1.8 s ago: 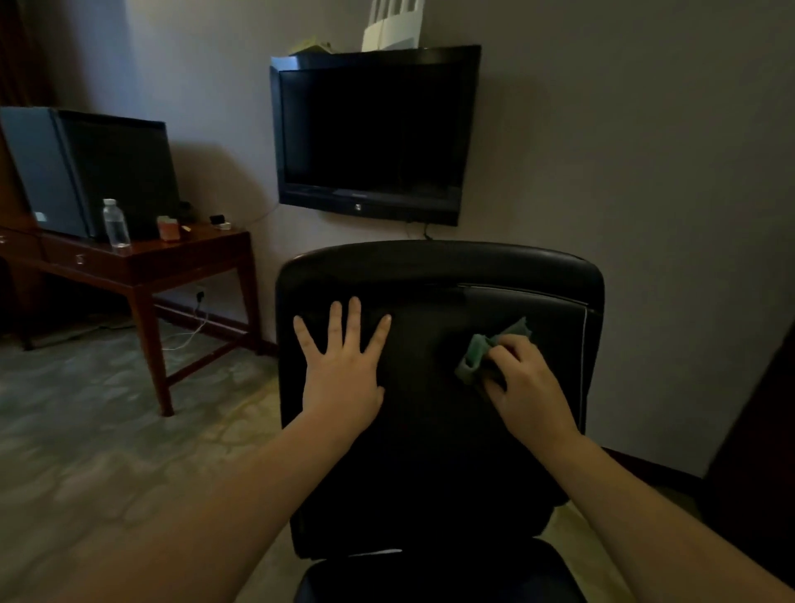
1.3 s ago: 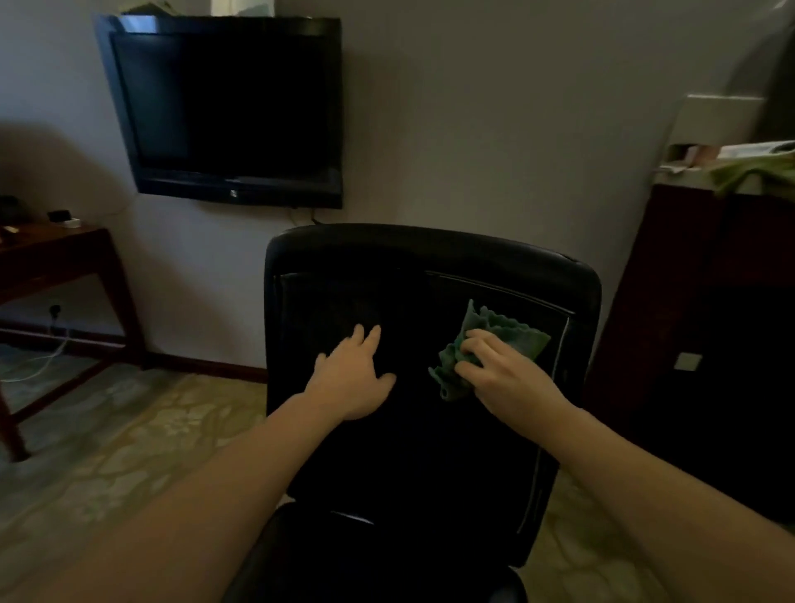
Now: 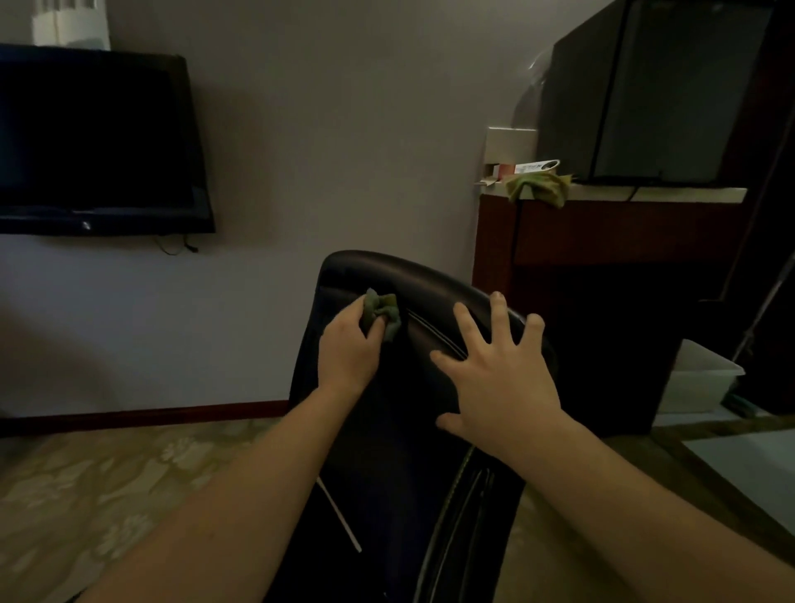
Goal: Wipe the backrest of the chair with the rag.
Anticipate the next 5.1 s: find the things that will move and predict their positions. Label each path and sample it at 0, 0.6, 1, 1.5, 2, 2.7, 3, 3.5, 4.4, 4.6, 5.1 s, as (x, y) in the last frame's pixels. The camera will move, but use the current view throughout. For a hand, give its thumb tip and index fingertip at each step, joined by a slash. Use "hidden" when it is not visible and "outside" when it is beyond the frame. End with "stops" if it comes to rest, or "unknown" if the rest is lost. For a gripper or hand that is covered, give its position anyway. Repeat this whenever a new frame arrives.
green rag: (381, 315) (387, 311) (387, 303) (384, 300) (398, 313) (414, 324) (407, 317) (422, 331) (404, 320) (408, 320) (422, 321)
black leather office chair: (397, 454) (405, 445) (402, 436) (382, 455) (384, 474) (413, 481) (413, 469) (414, 466) (391, 478) (399, 476) (400, 479)
left hand: (379, 316)/(370, 298) (398, 317)/(394, 305) (394, 303)/(394, 309) (390, 302)/(388, 301) (404, 315)/(405, 315) (423, 333)/(422, 318) (417, 322)/(412, 305) (429, 337)/(431, 322) (403, 321)/(406, 309) (414, 319)/(417, 314) (423, 320)/(423, 318)
right hand: (432, 412)/(429, 339) (435, 417)/(431, 352) (438, 408)/(430, 348) (438, 412)/(429, 357) (438, 419)/(431, 359) (450, 419)/(449, 379) (445, 421)/(446, 373) (445, 415)/(443, 368) (443, 415)/(441, 359) (444, 415)/(445, 363) (449, 419)/(451, 369)

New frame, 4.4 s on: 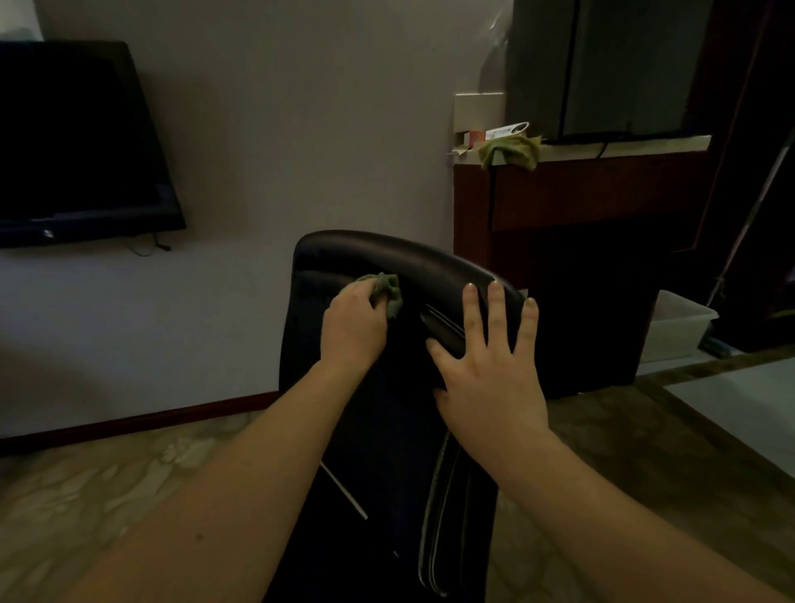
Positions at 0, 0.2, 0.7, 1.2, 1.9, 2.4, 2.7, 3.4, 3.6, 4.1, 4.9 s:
green rag: (384, 292) (388, 291) (402, 291) (414, 306) (409, 309) (418, 310) (386, 275) (413, 303) (411, 298) (426, 313) (430, 317)
black leather office chair: (385, 441) (392, 438) (393, 441) (390, 457) (387, 461) (390, 460) (387, 452) (384, 451) (391, 450) (386, 463) (387, 470)
left hand: (383, 293)/(385, 281) (394, 289)/(397, 286) (403, 290)/(403, 289) (409, 305)/(411, 293) (409, 314)/(413, 292) (426, 316)/(428, 302) (386, 281)/(385, 267) (415, 313)/(415, 292) (417, 304)/(414, 290) (427, 314)/(426, 305) (427, 317)/(430, 309)
right hand: (429, 378)/(423, 324) (430, 377)/(427, 328) (435, 381)/(434, 333) (434, 385)/(433, 335) (438, 385)/(433, 335) (446, 386)/(443, 350) (441, 382)/(437, 341) (441, 388)/(443, 350) (447, 392)/(446, 352) (457, 409)/(454, 376) (451, 404)/(445, 376)

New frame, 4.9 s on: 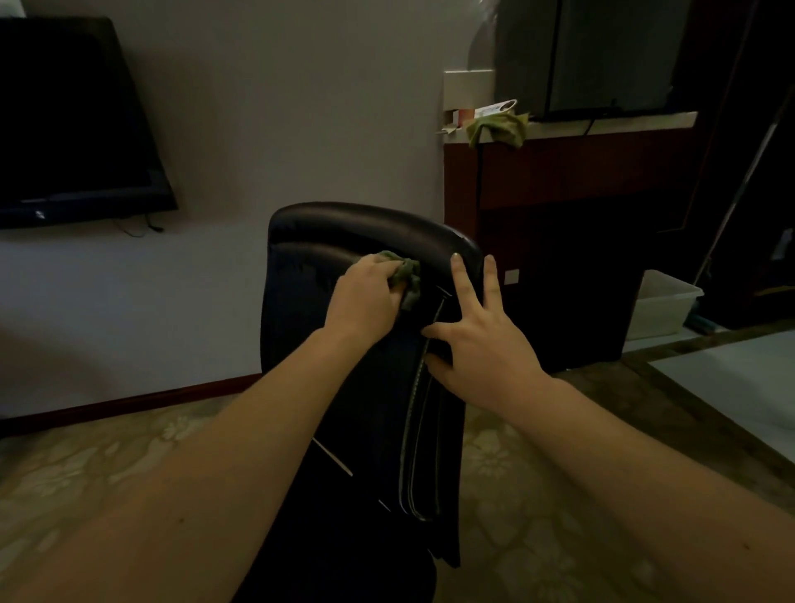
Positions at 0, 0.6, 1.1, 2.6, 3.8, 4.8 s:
green rag: (404, 277) (423, 286) (419, 316) (407, 319) (398, 326) (404, 337)
black leather office chair: (363, 413) (368, 416) (343, 410) (335, 406) (338, 412) (332, 403)
left hand: (401, 277)/(404, 271) (422, 295)/(427, 271) (433, 347)/(444, 322) (418, 345)/(422, 312) (396, 331)/(397, 304) (413, 354)/(417, 326)
right hand: (420, 353)/(417, 331) (431, 347)/(421, 350) (488, 320)/(464, 315) (458, 318)/(465, 322) (451, 338)/(467, 325) (452, 353)/(464, 332)

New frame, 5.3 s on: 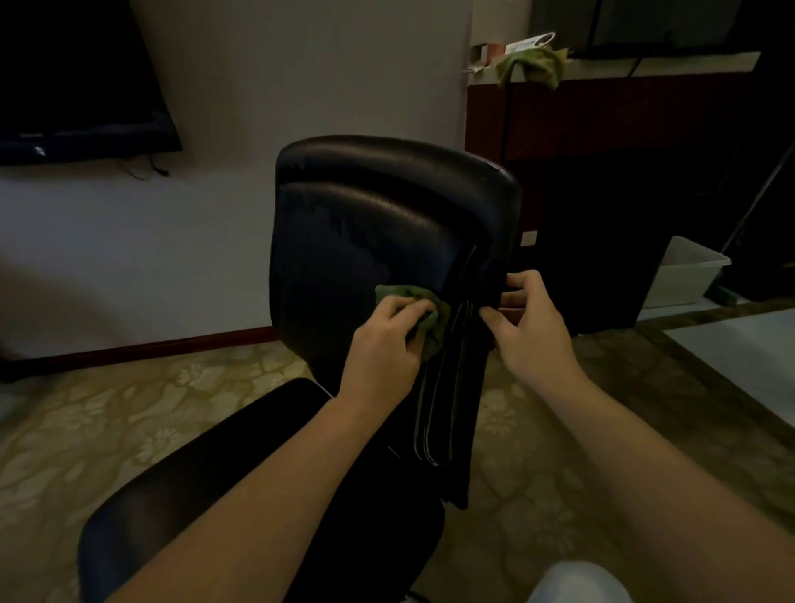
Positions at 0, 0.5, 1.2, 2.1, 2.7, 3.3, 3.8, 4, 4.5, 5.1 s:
green rag: (417, 315) (428, 281) (428, 292) (427, 307) (416, 306) (407, 364) (433, 305) (427, 317) (414, 304) (404, 365)
left hand: (420, 329)/(425, 301) (436, 305)/(440, 276) (431, 307)/(438, 281) (426, 326)/(436, 299) (409, 322)/(424, 298) (405, 382)/(421, 360) (434, 326)/(446, 300) (430, 335)/(433, 307) (403, 319)/(413, 293) (395, 375)/(406, 349)
right hand: (482, 302)/(495, 280) (480, 308)/(496, 286) (484, 317)/(499, 295) (515, 319)/(489, 305) (536, 317)/(492, 315) (484, 330)/(494, 321) (473, 343)/(489, 321) (475, 345)/(487, 323) (470, 356)/(483, 315) (476, 362)/(498, 315)

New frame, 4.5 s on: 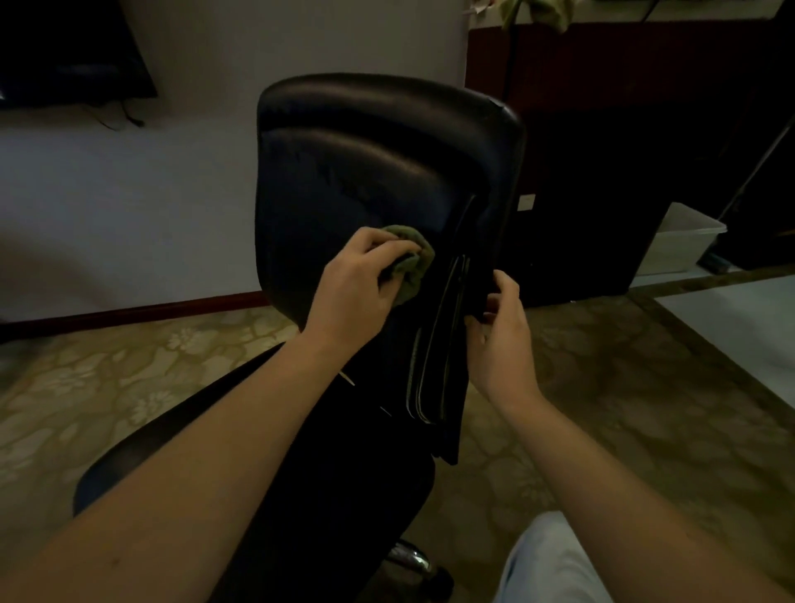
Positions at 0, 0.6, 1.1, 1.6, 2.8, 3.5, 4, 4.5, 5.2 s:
green rag: (407, 259) (397, 323) (408, 294) (410, 288) (404, 375) (401, 363) (404, 357) (393, 400) (396, 393)
black leather office chair: (335, 311) (330, 311) (334, 308) (330, 308) (345, 325) stops
left hand: (396, 274)/(407, 247) (388, 333)/(399, 306) (415, 316)/(417, 289) (407, 303)/(411, 275) (400, 382)/(405, 356) (405, 376)/(403, 348) (399, 365)/(397, 334) (392, 413)/(393, 387) (399, 406)/(398, 382)
right hand: (465, 313)/(480, 271) (471, 320)/(496, 271) (473, 323)/(497, 273) (470, 326)/(498, 275) (479, 347)/(510, 294) (468, 357)/(474, 335) (467, 364)/(476, 337) (464, 370)/(476, 346) (462, 382)/(476, 365)

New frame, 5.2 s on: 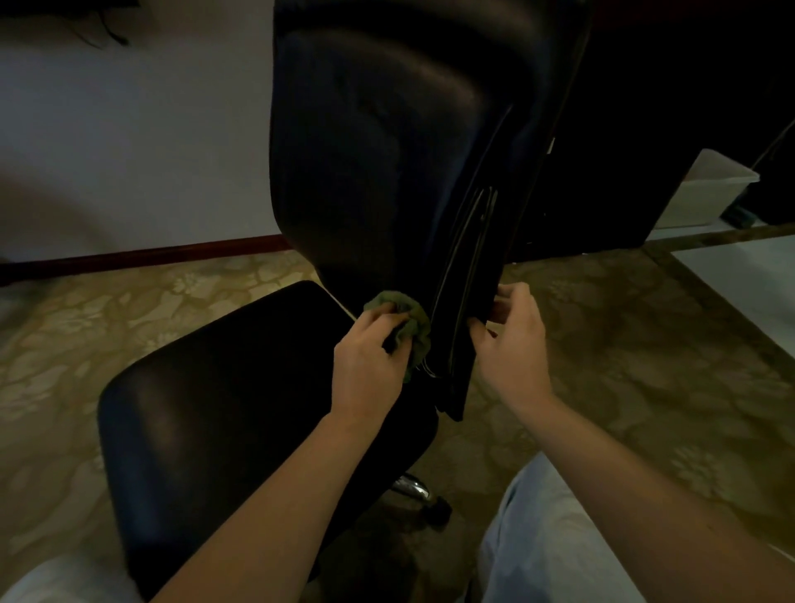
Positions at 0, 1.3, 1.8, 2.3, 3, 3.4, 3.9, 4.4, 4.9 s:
green rag: (402, 323) (405, 331) (402, 386) (409, 343) (411, 383) (420, 416) (397, 399) (447, 210) (462, 217)
black leather office chair: (348, 255) (347, 266) (346, 266) (346, 267) (345, 272) (345, 275) (356, 276) (352, 241) (365, 241)
left hand: (406, 336)/(405, 313) (401, 336)/(399, 307) (395, 381)/(404, 360) (406, 344)/(402, 322) (400, 379)/(400, 370) (407, 400)/(417, 393) (388, 381)/(388, 373) (447, 207)/(446, 171) (470, 223)/(459, 180)
right hand: (472, 314)/(488, 296) (469, 321)/(488, 296) (469, 320)/(487, 297) (469, 319)/(486, 293) (471, 321)/(486, 294) (469, 324)/(484, 298) (473, 324)/(487, 301) (521, 201)/(538, 165) (523, 206)/(537, 170)

